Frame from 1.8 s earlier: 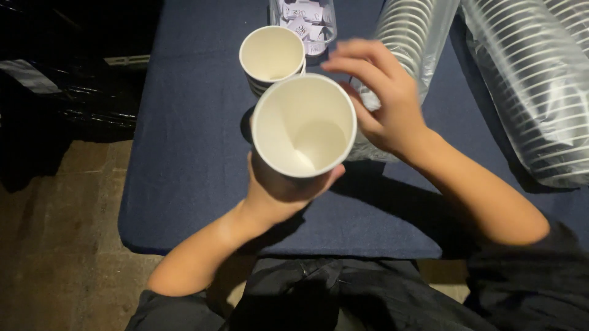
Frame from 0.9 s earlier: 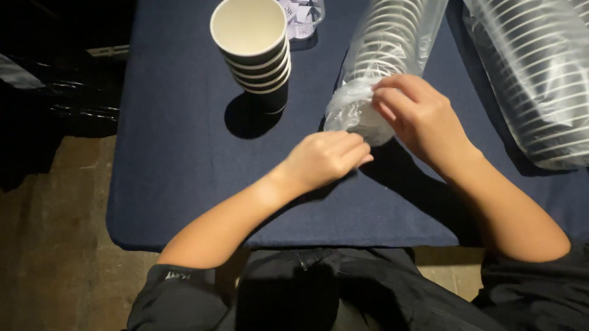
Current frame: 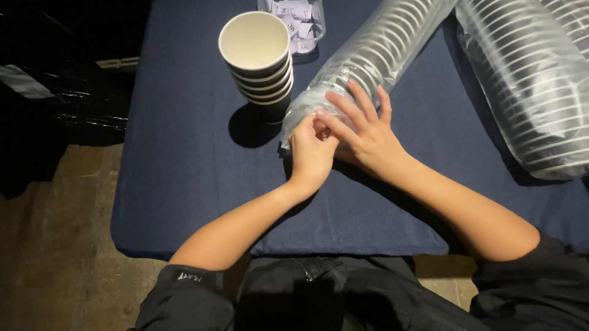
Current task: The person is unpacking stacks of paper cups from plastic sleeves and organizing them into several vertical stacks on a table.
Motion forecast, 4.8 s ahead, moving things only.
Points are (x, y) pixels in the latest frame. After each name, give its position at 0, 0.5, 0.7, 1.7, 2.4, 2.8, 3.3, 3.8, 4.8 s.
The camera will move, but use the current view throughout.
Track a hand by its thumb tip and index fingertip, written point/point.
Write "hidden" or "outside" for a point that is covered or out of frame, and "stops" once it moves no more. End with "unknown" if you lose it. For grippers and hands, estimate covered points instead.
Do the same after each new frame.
clear plastic cup sleeve: (364, 72) (362, 64) (360, 60) (373, 70) (399, 115) stops
stack of six black paper cups: hidden (318, 106) (315, 105) (320, 132) (301, 160) (300, 100) (248, 78) (334, 162) (366, 128)
black paper cup: hidden hidden hidden hidden hidden hidden (343, 112) (343, 79) (314, 92)
left hand: (341, 124)/(331, 127) (335, 119)/(328, 121) (332, 117)/(321, 118) (318, 148)/(322, 139) (293, 197)/(234, 154) (339, 134)/(272, 59) (309, 106)/(290, 59) (338, 213)/(325, 117) (360, 188)/(336, 125)
right hand: (321, 143)/(318, 110) (331, 105)/(321, 87) (335, 99)/(322, 82) (355, 89)/(342, 78) (319, 210)/(309, 116) (314, 186)/(301, 87) (310, 151)/(337, 79) (317, 106)/(358, 38) (351, 165)/(375, 98)

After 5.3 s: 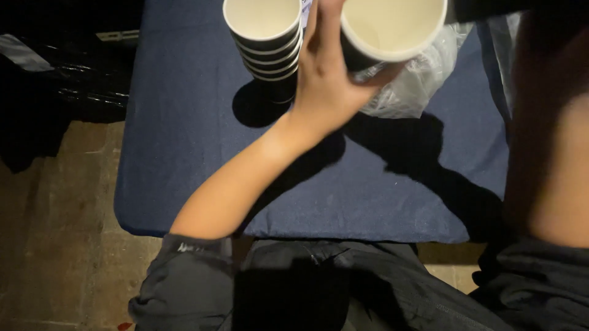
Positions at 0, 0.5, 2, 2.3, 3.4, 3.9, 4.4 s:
stack of six black paper cups: (436, 49) outside outside outside outside outside outside
black paper cup: (391, 29) (366, 5) (322, 16) hidden hidden hidden hidden
black paper cup: hidden hidden (389, 50) outside hidden hidden hidden
left hand: (407, 63)/outside (383, 47)/outside (405, 88)/outside (427, 40)/outside (418, 26)/outside (408, 2)/outside (432, 27)/outside

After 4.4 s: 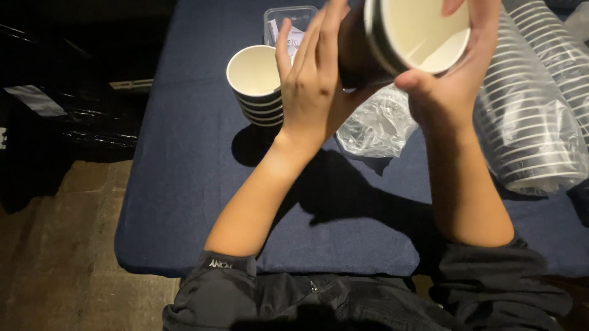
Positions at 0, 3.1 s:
stack of six black paper cups: (410, 39) (240, 74)
left hand: (397, 84)/(340, 6) (310, 76)/(231, 19)
right hand: (402, 77)/(455, 0) (323, 40)/(325, 28)

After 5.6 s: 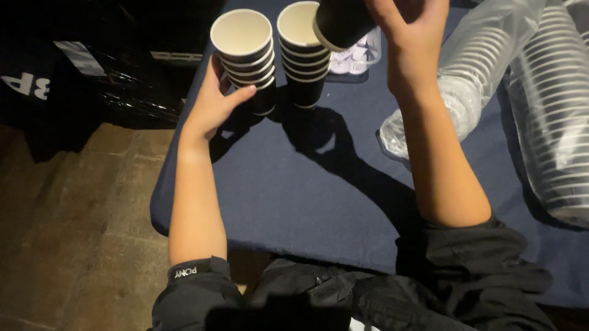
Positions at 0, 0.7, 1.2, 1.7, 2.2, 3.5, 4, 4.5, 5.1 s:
clear plastic cup sleeve: (465, 78) (465, 78) (465, 78) (465, 78) (465, 78) (468, 113) (449, 109) (441, 120) (447, 115)
black paper cup: (348, 22) (361, 4) (363, 6) (357, 70) (367, 99) stops
pair of nested black paper cups: hidden hidden hidden hidden hidden hidden (382, 129) (417, 60) (390, 70)
left hand: (255, 89)/(230, 46) (246, 72)/(222, 39) (237, 61)/(215, 35) (285, 83)/(205, 44) (350, 122)/(362, 117) (426, 135)/(426, 138) (347, 142)/(349, 140) (382, 34)/(399, 34) (378, 149)/(368, 158)
right hand: outside (372, 3)/outside outside (350, 86)/(359, 22) (426, 88)/(429, 76) (440, 125)/(440, 101) (450, 119)/(442, 87) (433, 91)/(442, 49) (452, 125)/(439, 88)

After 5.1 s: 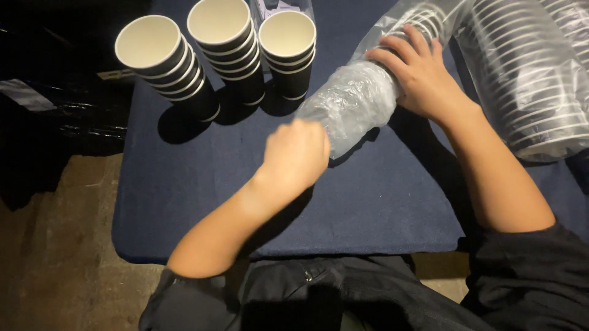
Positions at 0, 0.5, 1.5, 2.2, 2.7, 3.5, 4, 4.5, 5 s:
clear plastic cup sleeve: (379, 81) (373, 88) (388, 64) (388, 64) (388, 64) (388, 64) (388, 64) (388, 64) (393, 72)
black paper cup: hidden hidden (311, 132) (347, 121) (324, 90) (280, 29) (280, 29) hidden hidden
black paper cup: hidden hidden (272, 121) (285, 124) (301, 121) (318, 119) outside (290, 14) (290, 14)
black paper cup: hidden hidden (253, 118) (245, 111) (258, 111) (274, 115) (286, 117) (287, 118) (270, 116)
left hand: (321, 131)/(315, 141) (349, 123)/(354, 110) (277, 129)/(271, 141) (249, 112)/(250, 129) (259, 117)/(277, 115) (260, 116)/(276, 117) (268, 128)/(266, 141) (291, 137)/(293, 132) (335, 157)/(336, 153)
right hand: (395, 89)/(370, 53) (381, 101)/(364, 62) (395, 115)/(374, 46) (351, 159)/(333, 79) unknown

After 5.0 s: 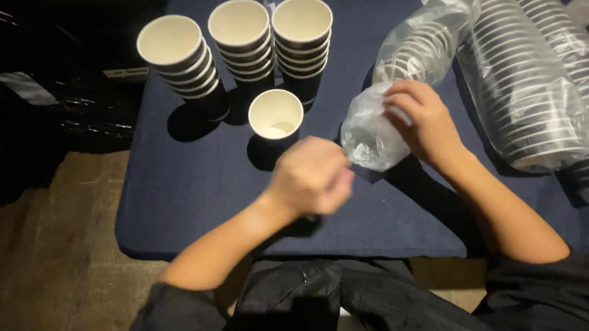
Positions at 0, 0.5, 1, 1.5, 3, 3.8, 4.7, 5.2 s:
clear plastic cup sleeve: (405, 83) (432, 74) (421, 92) (413, 112) (435, 73) (466, 57) (453, 70) (453, 70)
tall stack of black paper cups: (416, 53) (416, 53) (431, 65) (432, 89) (351, 122) (356, 145) (409, 61) (360, 49)
left hand: (345, 161)/(345, 158) (398, 132)/(405, 126) (422, 117)/(439, 112) (379, 113)/(404, 104) (349, 153)/(323, 179) (361, 192)/(323, 206) (378, 159)/(348, 96) (337, 114)/(329, 39)
right hand: (382, 114)/(385, 108) (403, 120)/(402, 118) (428, 85)/(424, 68) (462, 58)/(491, 55) (400, 116)/(392, 92) (444, 96)/(430, 75) (380, 116)/(384, 67) (376, 50)/(354, 24)

